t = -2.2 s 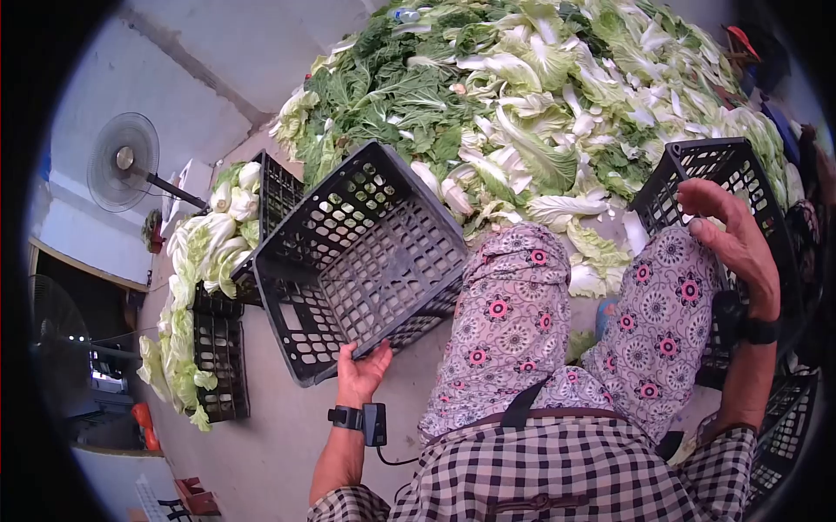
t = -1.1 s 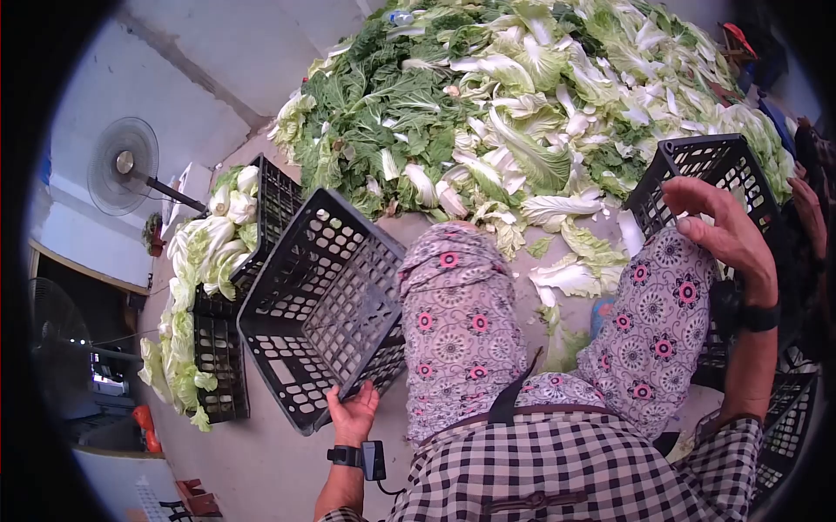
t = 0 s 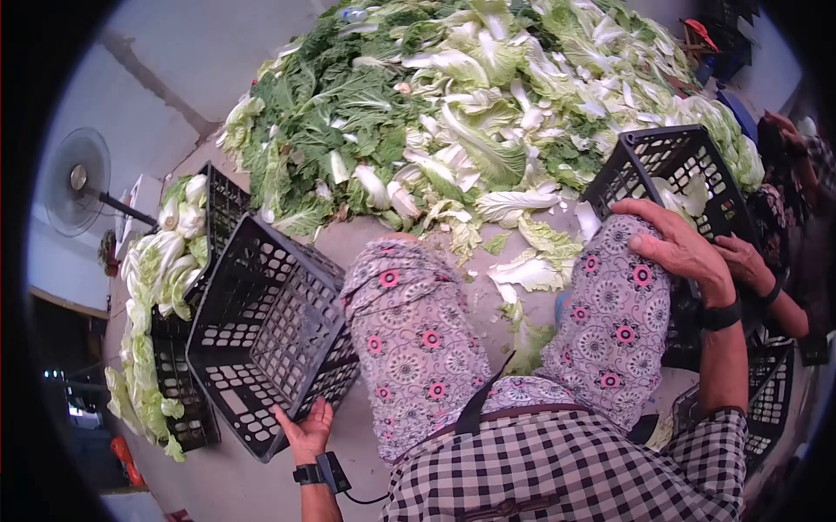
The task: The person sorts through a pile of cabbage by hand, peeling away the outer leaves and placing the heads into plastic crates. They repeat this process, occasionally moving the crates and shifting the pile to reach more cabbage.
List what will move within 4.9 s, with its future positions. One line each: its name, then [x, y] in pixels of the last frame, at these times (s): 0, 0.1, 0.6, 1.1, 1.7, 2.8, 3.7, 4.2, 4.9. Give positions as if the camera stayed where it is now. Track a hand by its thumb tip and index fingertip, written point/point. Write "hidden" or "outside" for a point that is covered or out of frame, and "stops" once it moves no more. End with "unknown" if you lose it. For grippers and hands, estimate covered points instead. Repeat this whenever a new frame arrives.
empty black plastic crate: [277, 337] [274, 337] [268, 341] [268, 341] [262, 346] [240, 382] outside [163, 428] [163, 428]
left hand: [272, 405]/[304, 399] [278, 404]/[302, 397] [323, 410]/[314, 400] [346, 345]/[325, 309] [360, 354]/[353, 353] [272, 317]/[263, 320] outside [214, 290]/[195, 277] [218, 269]/[211, 273]
right hand: [635, 244]/[621, 212] [634, 245]/[620, 213] [619, 242]/[609, 209] [623, 245]/[614, 211] [631, 246]/[621, 213] [634, 242]/[622, 212] [593, 232]/[588, 203] [567, 219]/[575, 201] [583, 203]/[588, 191]

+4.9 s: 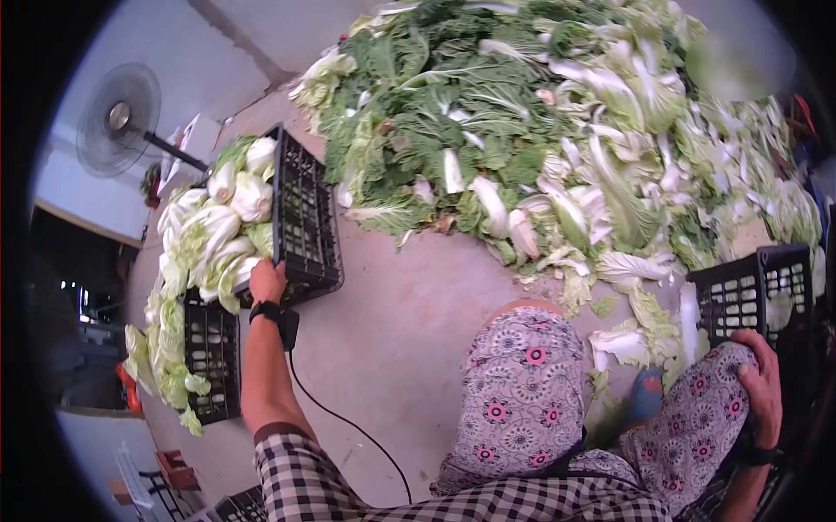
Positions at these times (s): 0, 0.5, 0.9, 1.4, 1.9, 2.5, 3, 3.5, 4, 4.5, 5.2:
black plastic crate of cabbages: [268, 219] [348, 285] [403, 314] [400, 316] [402, 303] [371, 305] [386, 290] [392, 329] [361, 330] [395, 322] [425, 281]
black plastic crate with loose leaves: [758, 307] [758, 307] [758, 307] [758, 307] [758, 307] [758, 307] [758, 307] [758, 307] [762, 364] stops
left hand: [282, 264]/[272, 265] [359, 309]/[340, 303] [435, 357]/[418, 349] [421, 356]/[416, 342] [433, 355]/[424, 342] [427, 358]/[420, 342] [431, 353]/[426, 336] [424, 400]/[410, 393] [380, 398]/[379, 389] [444, 323]/[431, 323] [536, 302]/[538, 268]
right hand: [746, 372]/[740, 337] [755, 387]/[756, 352] [770, 436]/[779, 406] unknown

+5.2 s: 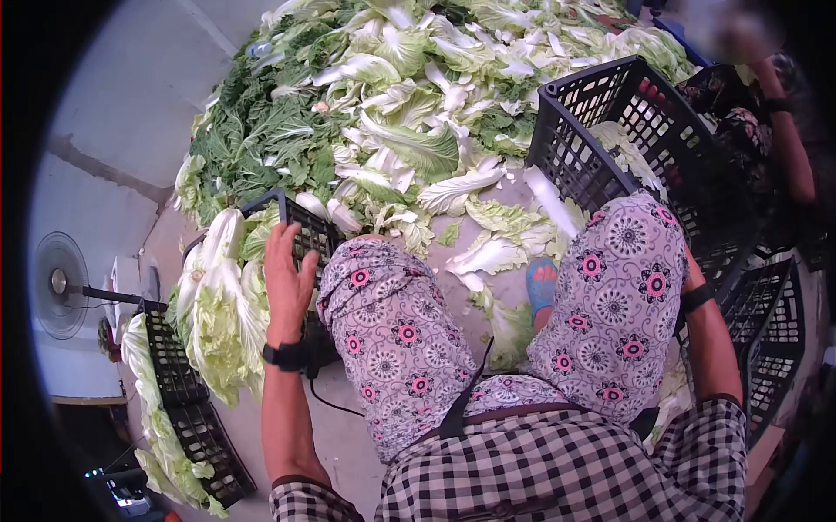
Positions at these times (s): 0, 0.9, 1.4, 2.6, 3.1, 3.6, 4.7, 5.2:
pale napa cabbage head: [222, 320] [222, 320] [222, 320] [245, 322] [209, 323] [175, 225] [441, 140] [668, 162]
left hand: [306, 256]/[290, 231] [310, 338]/[289, 320] [317, 330]/[303, 314] [212, 294]/[193, 298] [183, 323]/[168, 315] [161, 272]/[119, 243] [295, 257]/[309, 203] [208, 224]/[231, 197]
right hand: [648, 217]/[640, 209] [641, 224]/[645, 205] [641, 229]/[647, 209] [586, 233]/[582, 217] [549, 232]/[539, 212] [440, 236]/[452, 106] [499, 175]/[478, 92] [673, 160]/[681, 127]

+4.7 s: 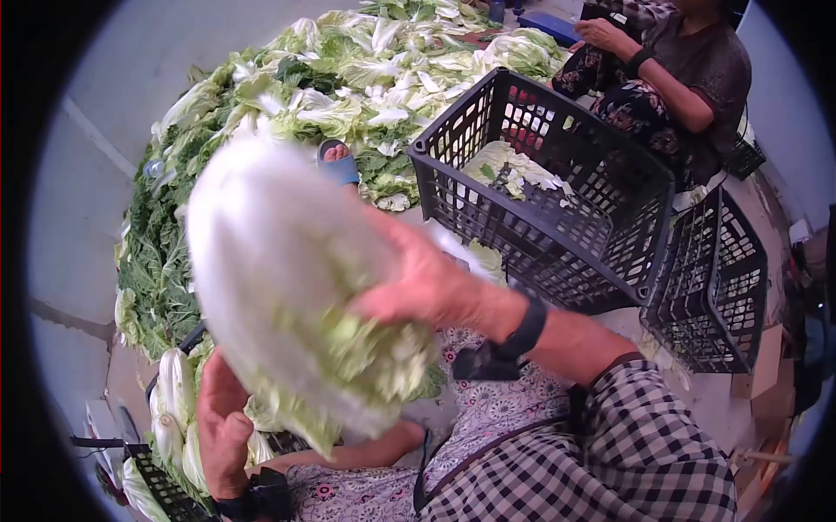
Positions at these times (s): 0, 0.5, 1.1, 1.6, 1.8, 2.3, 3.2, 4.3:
pale napa cabbage head: [300, 287] [554, 169] [489, 197] [537, 209] [537, 209] [537, 209] [537, 209] hidden
yellow-green napa cabbage head: [199, 450] [199, 450] [199, 450] [200, 448] [200, 453] [204, 441] [246, 379] [505, 184]
left hand: [234, 418]/[230, 352] [161, 397]/[169, 360] [223, 440]/[209, 430] [228, 430]/[202, 407] [220, 431]/[197, 409] [204, 438]/[188, 418] [187, 456]/[147, 370] [203, 439]/[190, 423]
right hand: [352, 314]/[321, 217] [558, 165]/[558, 127] [517, 193]/[508, 170] [705, 288]/[698, 257] [707, 300]/[702, 270] [598, 344]/[586, 299] [385, 450]/[308, 307] [520, 185]/[521, 138]

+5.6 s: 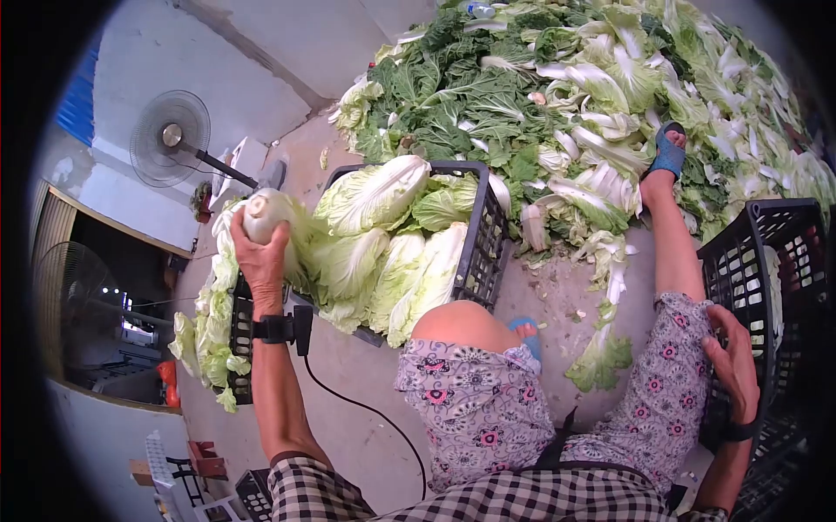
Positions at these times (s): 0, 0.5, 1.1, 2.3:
leafy green napa cabbage head: [277, 232] [511, 280] [699, 318] [773, 294]
left hand: [282, 222]/[247, 206] [341, 359]/[304, 149] [668, 317]/[663, 247] [625, 304]/[620, 280]
right hand: [708, 345]/[714, 311] [670, 384]/[738, 260] [719, 337]/[719, 273] [784, 320]/[801, 276]

